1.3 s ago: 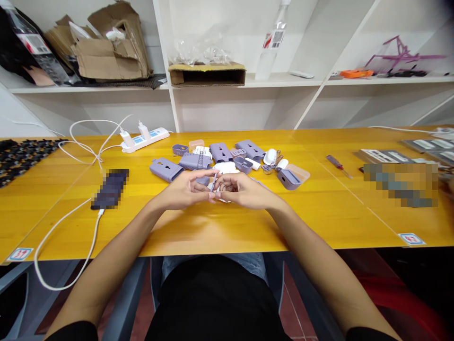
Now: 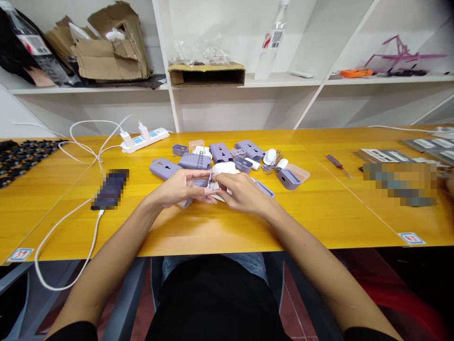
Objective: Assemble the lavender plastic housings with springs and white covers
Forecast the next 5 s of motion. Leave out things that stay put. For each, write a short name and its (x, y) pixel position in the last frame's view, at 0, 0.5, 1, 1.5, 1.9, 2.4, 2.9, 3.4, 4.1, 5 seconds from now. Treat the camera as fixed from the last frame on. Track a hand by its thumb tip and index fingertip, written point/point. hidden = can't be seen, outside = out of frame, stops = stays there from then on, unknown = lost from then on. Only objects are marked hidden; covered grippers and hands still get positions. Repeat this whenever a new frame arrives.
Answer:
lavender oval slotted plate: (210, 180) (211, 179) (213, 175) (213, 175) (212, 175) (212, 175) (213, 176) (210, 174) (204, 170) (201, 169)
metal coil spring: (216, 186) (216, 185) (216, 183) (217, 182) (217, 182) (218, 180) (218, 178) (218, 176) (219, 171) (216, 171)
left hand: (214, 192)/(218, 174) (214, 193)/(222, 170) (209, 185)/(218, 170) (208, 182)/(215, 173) (207, 180)/(214, 173) (208, 180)/(214, 171) (212, 183)/(220, 168) (214, 181)/(213, 162) (212, 176)/(210, 160) (212, 176)/(209, 159)
right hand: (218, 189)/(215, 190) (215, 190)/(216, 188) (214, 186)/(217, 186) (212, 185)/(214, 184) (212, 186)/(213, 184) (213, 185)/(215, 184) (216, 183)/(218, 183) (219, 184)/(214, 180) (230, 172)/(232, 170) (225, 172)/(225, 170)

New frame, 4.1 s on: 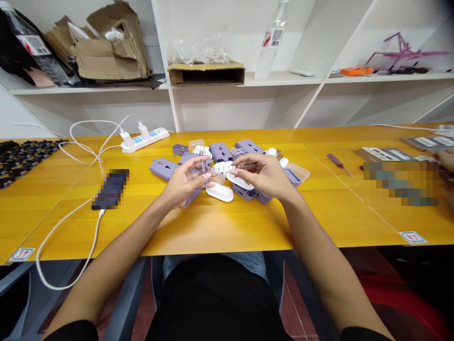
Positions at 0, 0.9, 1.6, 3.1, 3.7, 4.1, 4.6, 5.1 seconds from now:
lavender oval slotted plate: (204, 170) (201, 169) (175, 158) (180, 159) (188, 161) (192, 162) stops
metal coil spring: (219, 170) (216, 170) (194, 134) (202, 140) (212, 148) (212, 158) stops
short lavender housing cap: (242, 163) (242, 163) (242, 163) (260, 144) (248, 149) (241, 153) (239, 154) (237, 156)
left hand: (211, 176)/(210, 159) (212, 176)/(209, 158) (181, 150)/(177, 149) (187, 150)/(183, 150) (195, 155)/(188, 150) (203, 162)/(196, 151) (202, 164)/(197, 151) (203, 167)/(199, 153)
right hand: (230, 172)/(231, 169) (224, 171)/(225, 170) (251, 148)/(251, 153) (260, 151)/(265, 151) (251, 158)/(250, 143) (246, 161)/(242, 147) (243, 163)/(238, 149) (243, 165)/(234, 152)

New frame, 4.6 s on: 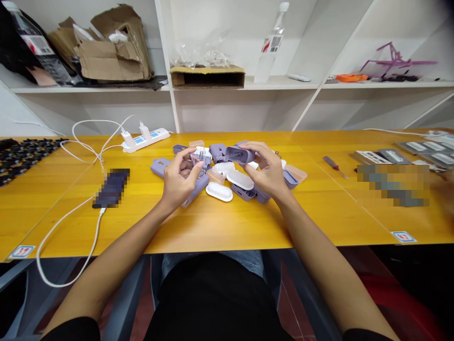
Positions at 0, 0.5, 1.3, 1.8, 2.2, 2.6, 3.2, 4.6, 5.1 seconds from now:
metal coil spring: (214, 158) (213, 159) (213, 162) (216, 166) (213, 173) (212, 175) (211, 176) (210, 178) (212, 175)
short lavender housing cap: (240, 154) (237, 156) (234, 159) (241, 157) (235, 173) (228, 177) (227, 177) (227, 178) (238, 177)
left hand: (203, 164)/(199, 151) (204, 167)/(200, 153) (204, 168)/(202, 153) (204, 162)/(201, 151) (195, 158)/(193, 169) (201, 167)/(201, 175) (203, 168)/(201, 175) (198, 165)/(197, 172) (205, 159)/(197, 166)
right hand: (243, 164)/(238, 150) (243, 166)/(235, 152) (237, 168)/(229, 155) (239, 164)/(241, 146) (232, 165)/(232, 158) (229, 163)/(228, 166) (226, 166)/(225, 167) (226, 170)/(225, 169) (231, 171)/(233, 165)

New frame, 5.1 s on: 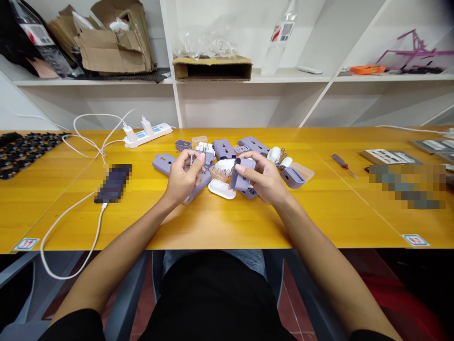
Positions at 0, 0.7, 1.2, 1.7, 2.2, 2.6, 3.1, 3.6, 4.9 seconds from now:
lavender oval slotted plate: (193, 162) (205, 175) (223, 173) (220, 174) (218, 177) (220, 174) (218, 177) (221, 171) (209, 182)
metal coil spring: (215, 171) (217, 186) (221, 188) (222, 190) (222, 192) (223, 191) (222, 192) (231, 187) (220, 189)
short lavender housing cap: (242, 174) (220, 202) (220, 200) (224, 202) (224, 202) (224, 202) (224, 202) (244, 208) (251, 215)
long lavender housing body: (197, 187) (196, 186) (195, 186) (189, 187) (188, 179) (185, 174) (185, 174) (188, 179) (188, 181)
left hand: (208, 155)/(200, 162) (222, 175)/(220, 169) (203, 175)/(190, 179) (180, 199)/(190, 179) (182, 196)/(197, 168) (181, 197)/(194, 169) (179, 198)/(194, 167) (181, 196)/(198, 167) (180, 192)/(199, 169)
right hand: (235, 168)/(237, 162) (208, 200)/(208, 186) (213, 187)/(215, 182) (214, 188)/(216, 184) (221, 198)/(216, 178) (233, 171)/(231, 172) (220, 199)/(216, 194) (234, 198)/(225, 192) (228, 200)/(220, 198)

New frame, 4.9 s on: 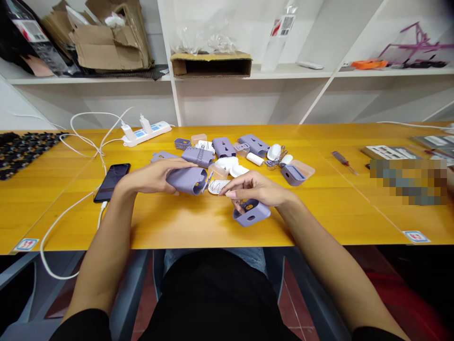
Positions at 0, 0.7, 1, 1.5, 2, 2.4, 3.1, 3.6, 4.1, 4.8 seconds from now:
metal coil spring: (220, 188) (218, 189) (218, 192) (220, 194) (226, 185) (223, 174) (219, 178) (218, 177) (218, 175) (216, 179)
short lavender housing cap: (252, 213) (250, 213) (247, 212) (247, 212) (246, 186) (238, 170) (227, 175) (226, 174) (228, 172) (224, 176)
long lavender housing body: (187, 180) (191, 183) (194, 185) (200, 190) (198, 184) (197, 179) stops
left hand: (180, 191)/(199, 168) (180, 191)/(201, 170) (184, 193)/(206, 173) (189, 200)/(209, 180) (192, 199)/(206, 171) (194, 197)/(205, 166) (197, 200)/(210, 170) (199, 199)/(208, 167) (201, 197)/(206, 166) (195, 196)/(205, 167)
right hand: (228, 198)/(220, 197) (224, 198)/(221, 201) (221, 199)/(219, 201) (221, 201)/(223, 200) (237, 167)/(231, 168) (235, 182)/(234, 157) (225, 193)/(223, 165) (225, 191)/(223, 162) (226, 188)/(224, 159) (223, 194)/(222, 165)

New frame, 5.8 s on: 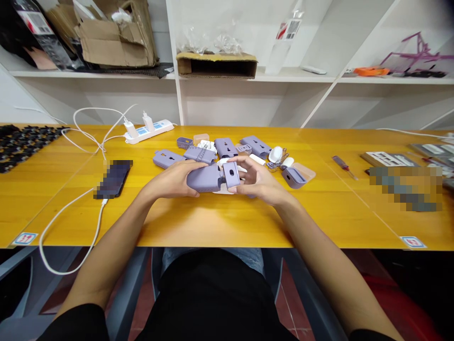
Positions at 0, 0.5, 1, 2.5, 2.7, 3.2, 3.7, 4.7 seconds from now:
short lavender housing cap: (231, 174) (231, 175) (230, 174) (234, 165) (234, 164) (235, 165) (234, 166) (233, 171)
long lavender housing body: (204, 179) (204, 178) (203, 177) (215, 195) (220, 192) (223, 190) (222, 191) (224, 194)
left hand: (199, 195)/(210, 165) (199, 195)/(209, 164) (198, 193)/(207, 164) (232, 182)/(224, 173) (232, 181)/(227, 171) (231, 182)/(229, 168) (231, 183)/(230, 169) (234, 200)/(229, 155)
right hand: (230, 192)/(230, 164) (229, 192)/(229, 164) (228, 191)/(228, 164) (236, 178)/(231, 152) (237, 175)/(234, 155) (238, 175)/(237, 155) (236, 176)/(236, 155) (236, 180)/(231, 160)

